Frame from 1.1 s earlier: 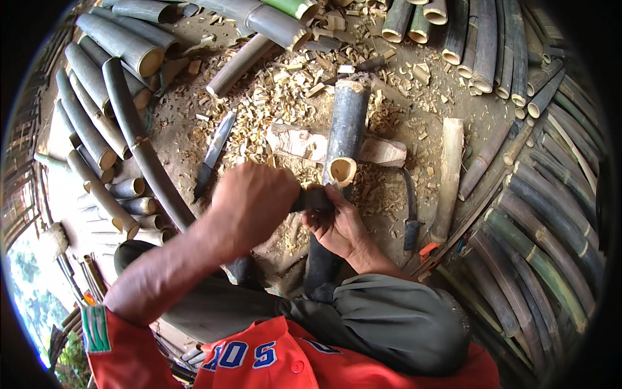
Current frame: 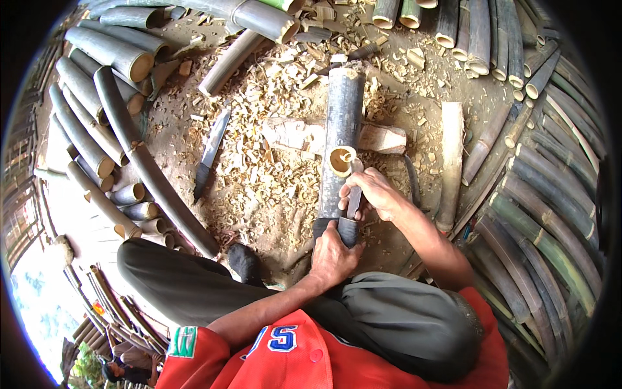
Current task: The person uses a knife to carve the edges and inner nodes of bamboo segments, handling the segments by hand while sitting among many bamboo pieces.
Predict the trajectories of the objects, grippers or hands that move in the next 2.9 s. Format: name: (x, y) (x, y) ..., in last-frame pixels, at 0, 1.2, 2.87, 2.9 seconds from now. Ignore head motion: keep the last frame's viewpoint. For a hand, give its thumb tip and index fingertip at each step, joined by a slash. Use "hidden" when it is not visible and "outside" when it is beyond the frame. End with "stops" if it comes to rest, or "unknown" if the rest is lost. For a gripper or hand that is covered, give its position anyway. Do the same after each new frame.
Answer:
carving knife with black wrapped handle: (350, 220) (334, 176) (339, 214) (344, 212)
left hand: (361, 244)/(336, 226) (296, 178)/(297, 169) (341, 243)/(325, 238) (351, 242)/(335, 238)
right hand: (347, 179)/(343, 195) (343, 165)/(335, 162) (340, 186)/(338, 197) (343, 185)/(343, 198)

